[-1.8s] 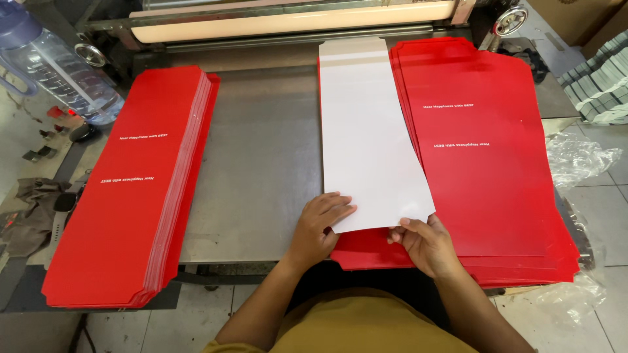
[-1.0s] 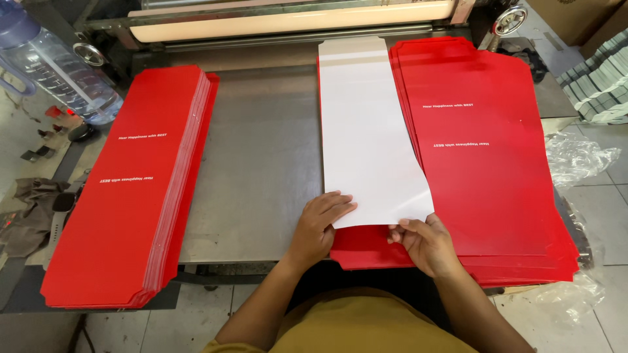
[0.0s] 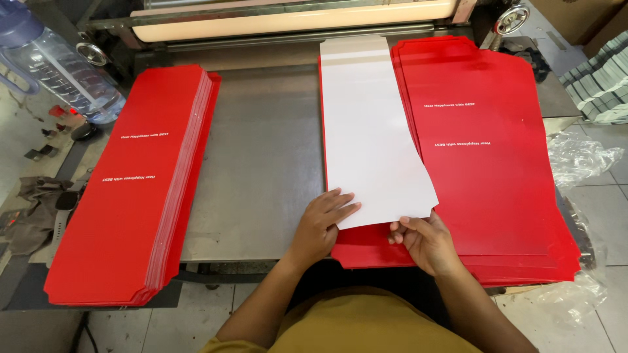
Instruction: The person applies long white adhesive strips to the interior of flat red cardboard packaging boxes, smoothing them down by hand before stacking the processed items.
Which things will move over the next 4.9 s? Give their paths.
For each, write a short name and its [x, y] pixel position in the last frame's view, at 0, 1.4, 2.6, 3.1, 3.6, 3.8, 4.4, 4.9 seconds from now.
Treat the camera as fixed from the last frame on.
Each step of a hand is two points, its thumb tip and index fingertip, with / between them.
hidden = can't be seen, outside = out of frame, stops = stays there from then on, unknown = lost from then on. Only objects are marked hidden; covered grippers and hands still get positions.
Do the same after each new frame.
long red-and-white die-cut card sheet: [368, 127] [368, 128] [368, 128] [368, 125] [368, 124] [367, 120] [355, 121] [355, 121]
left hand: [331, 217]/[360, 207] [329, 217]/[359, 207] [330, 217]/[360, 207] [334, 217]/[359, 202] [356, 226]/[353, 206] [352, 218]/[351, 211] [347, 213]/[349, 202] [336, 207]/[338, 197]
right hand: [402, 222]/[400, 209] [403, 224]/[401, 212] [403, 223]/[401, 213] [402, 222]/[401, 211] [403, 219]/[401, 211] [404, 217]/[402, 209] [405, 218]/[400, 192] [409, 210]/[408, 195]

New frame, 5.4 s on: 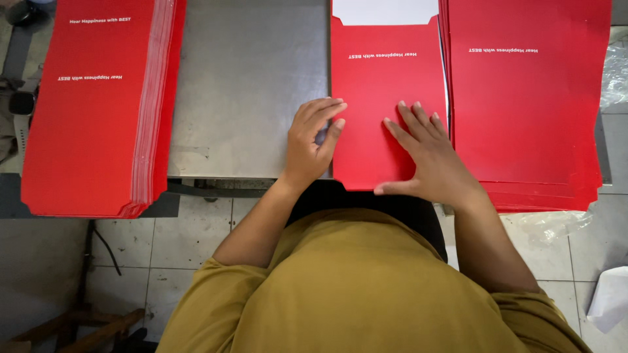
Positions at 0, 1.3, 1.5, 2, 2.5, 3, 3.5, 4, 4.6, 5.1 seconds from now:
long red-and-white die-cut card sheet: [386, 64] [390, 34] [388, 29] [379, 31] [395, 30] [381, 46] [391, 34] [395, 34] [389, 31] [388, 32]
left hand: [342, 119]/[346, 105] [385, 169]/[373, 155] [386, 187]/[369, 160] [381, 186]/[372, 161] [323, 140]/[333, 146] [339, 124]/[312, 90] [340, 125]/[346, 111] [340, 123]/[337, 103] [326, 118]/[317, 97] [337, 130]/[329, 101]
right hand: [377, 194]/[384, 123] [396, 175]/[397, 163] [387, 187]/[390, 156] [385, 188]/[387, 153] [463, 140]/[458, 143] [382, 192]/[380, 186] [384, 199]/[379, 183] [388, 181]/[379, 163] [374, 185]/[368, 154] [383, 182]/[375, 148]

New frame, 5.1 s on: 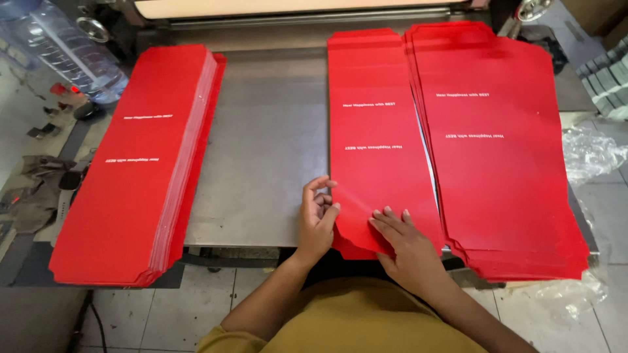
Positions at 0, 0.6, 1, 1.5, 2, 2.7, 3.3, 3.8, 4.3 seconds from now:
left hand: [336, 205]/[329, 181] [332, 206]/[333, 190] [331, 209]/[338, 193] [335, 205]/[338, 193] [336, 206]/[340, 195] [332, 208]/[337, 198] [328, 201]/[326, 187] [325, 197]/[313, 172] [331, 198]/[324, 172]
right hand: [380, 251]/[371, 220] [375, 251]/[370, 219] [373, 249]/[371, 217] [373, 249]/[370, 217] [373, 250]/[370, 217] [374, 248]/[370, 217] [382, 240]/[369, 218] [406, 232]/[393, 216] [406, 250]/[401, 253]

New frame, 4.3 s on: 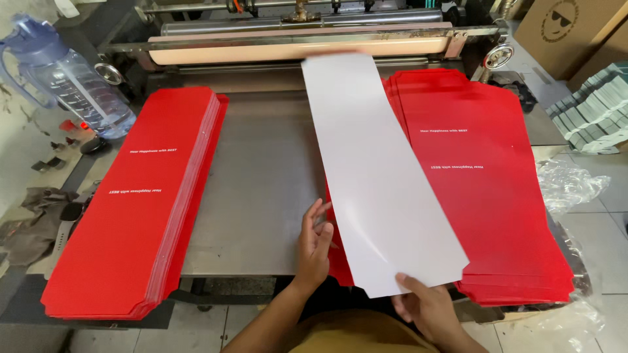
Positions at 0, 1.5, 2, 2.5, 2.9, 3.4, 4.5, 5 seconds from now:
long red-and-white die-cut card sheet: [373, 165] [368, 151] stops
left hand: [326, 225]/[320, 201] [331, 239]/[340, 229] [331, 240]/[340, 229] [333, 242]/[347, 226] stops
right hand: [400, 275]/[395, 279] [377, 241]/[373, 249] [377, 241]/[368, 244] [380, 242]/[369, 248] stops

